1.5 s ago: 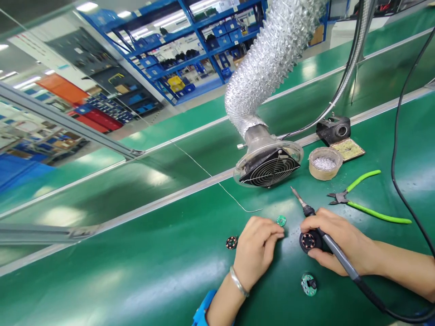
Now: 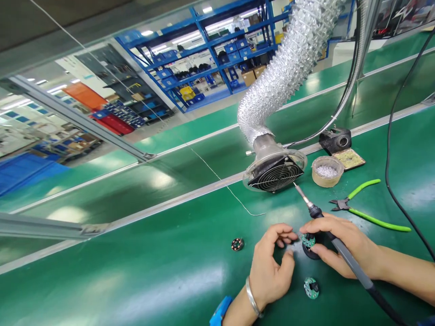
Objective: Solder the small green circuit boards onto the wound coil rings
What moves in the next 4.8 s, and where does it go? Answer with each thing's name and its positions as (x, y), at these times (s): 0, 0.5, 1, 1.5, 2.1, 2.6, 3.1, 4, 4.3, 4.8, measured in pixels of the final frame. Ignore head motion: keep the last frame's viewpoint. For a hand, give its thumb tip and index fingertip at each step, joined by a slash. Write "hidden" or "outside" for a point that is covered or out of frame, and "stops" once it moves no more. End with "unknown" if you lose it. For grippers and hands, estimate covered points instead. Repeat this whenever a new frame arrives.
soldering iron: (334, 239) (330, 238) (326, 239) (329, 245) (349, 241) (368, 269) (360, 274) (361, 265) (362, 266) (359, 269)
left hand: (287, 251)/(293, 231) (302, 254)/(301, 242) (303, 251)/(307, 254) (301, 249)/(305, 252) (300, 251)/(306, 255) stops
right hand: (319, 244)/(307, 233) (317, 251)/(306, 239) (318, 249)/(302, 239) (321, 253)/(305, 249) (336, 245)/(318, 233) (354, 266)/(332, 253) (351, 269)/(336, 268) (353, 263)/(337, 257) (351, 264)/(335, 260) (354, 270)/(334, 265)

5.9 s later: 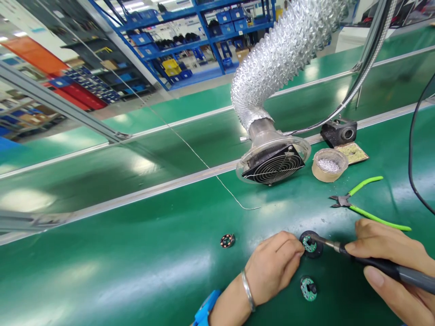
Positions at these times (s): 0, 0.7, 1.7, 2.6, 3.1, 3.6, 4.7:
soldering iron: (381, 264) (384, 262) (375, 275) (377, 247) (378, 237) (372, 253) (378, 199)
solder wire: (217, 176) (216, 179) (209, 186) (218, 179) (221, 175) (220, 179) (223, 175)
left hand: (298, 252)/(306, 254) (270, 232)/(277, 236) (288, 260)/(297, 268) (280, 246)/(287, 233) (285, 246)/(290, 252) (286, 243)/(290, 250) (289, 234)/(291, 238)
right hand: (369, 269)/(349, 259) (372, 266)/(353, 257) (363, 278)/(343, 272) unknown

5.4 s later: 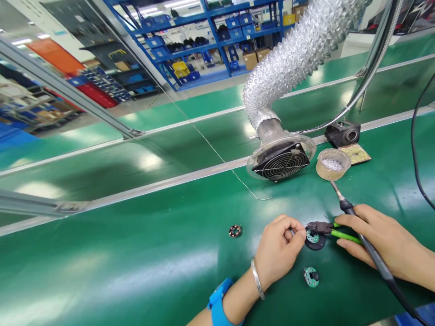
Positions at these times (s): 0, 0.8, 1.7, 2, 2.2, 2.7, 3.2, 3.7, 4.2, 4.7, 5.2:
soldering iron: (363, 235) (366, 227) (332, 235) (329, 238) (332, 234) (332, 237) (333, 236) (344, 234) (371, 266) (369, 266) (358, 239)
green-handled cutting pliers: (334, 230) (338, 218) (342, 190) stops
left hand: (302, 231)/(304, 238) (302, 234)/(304, 238) (301, 243)/(306, 245) (301, 242)/(305, 246) stops
right hand: (342, 240)/(337, 226) (345, 227)/(339, 217) (324, 235)/(310, 240) (320, 236)/(303, 235) (321, 237)/(306, 231) (318, 243)/(308, 234) (320, 240)/(308, 233) (333, 235)/(316, 227) (361, 259)/(343, 257) (354, 261)/(338, 253) (342, 240)/(326, 228)

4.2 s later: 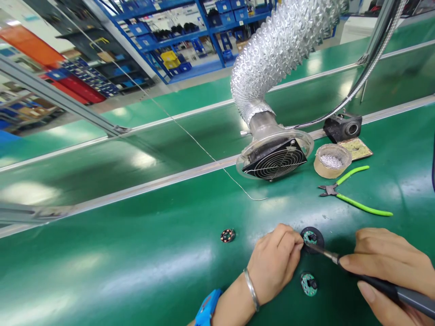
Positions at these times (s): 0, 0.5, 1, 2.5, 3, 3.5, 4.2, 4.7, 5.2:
soldering iron: (377, 282) (374, 281) (361, 249) (350, 248) (373, 274) (371, 274) (373, 272) (345, 244) (337, 245)
left hand: (296, 245)/(302, 246) (296, 245)/(302, 247) (295, 245)/(302, 247) (296, 249)/(301, 255) (297, 250)/(301, 255) (297, 249)/(301, 255) (298, 249)/(301, 254) (316, 250)/(310, 237) (305, 246)/(306, 249)
right hand: (364, 271)/(345, 270) (357, 273)/(339, 266) (343, 248)/(326, 238) (334, 250)/(315, 237) (359, 275)/(341, 274) (356, 272)/(340, 270) (362, 275)/(342, 267) (325, 240)/(314, 234) (321, 244)/(307, 239)

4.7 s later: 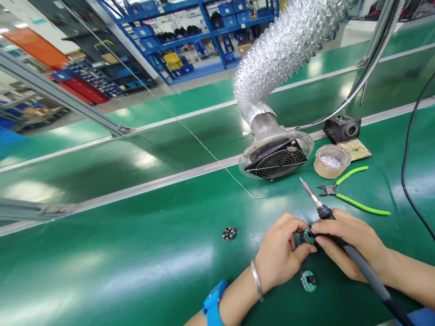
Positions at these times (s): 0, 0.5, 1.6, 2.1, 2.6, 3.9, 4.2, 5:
soldering iron: (344, 241) (336, 242) (335, 251) (356, 246) (371, 260) (374, 194) (403, 190) (384, 222)
left hand: (315, 248)/(310, 235) (305, 244)/(305, 246) (304, 241)/(303, 249) (302, 242)/(302, 251) (302, 242)/(304, 252) (301, 243)/(303, 250) stops
right hand: (324, 237)/(313, 231) (320, 241)/(307, 236) (322, 245)/(307, 247) (338, 246)/(320, 233) (363, 265)/(339, 260) (357, 187)/(351, 170) (372, 180)/(361, 172) (356, 210)/(343, 197)

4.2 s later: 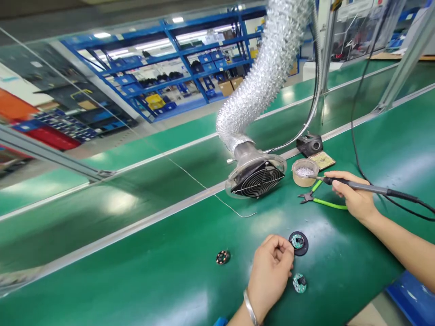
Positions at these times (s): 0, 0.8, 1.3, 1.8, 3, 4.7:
soldering iron: (355, 186) (343, 213) (317, 240) (323, 236) (319, 237) hidden
left hand: (292, 250)/(291, 255) (293, 249)/(292, 254) (292, 251)/(293, 257) (294, 249)/(294, 245) (299, 252)/(303, 250) (187, 186)/(181, 179)
right hand: (334, 182)/(325, 177) (324, 209)/(312, 200) (305, 244)/(293, 238) (310, 244)/(298, 236) (303, 245)/(295, 237) unknown

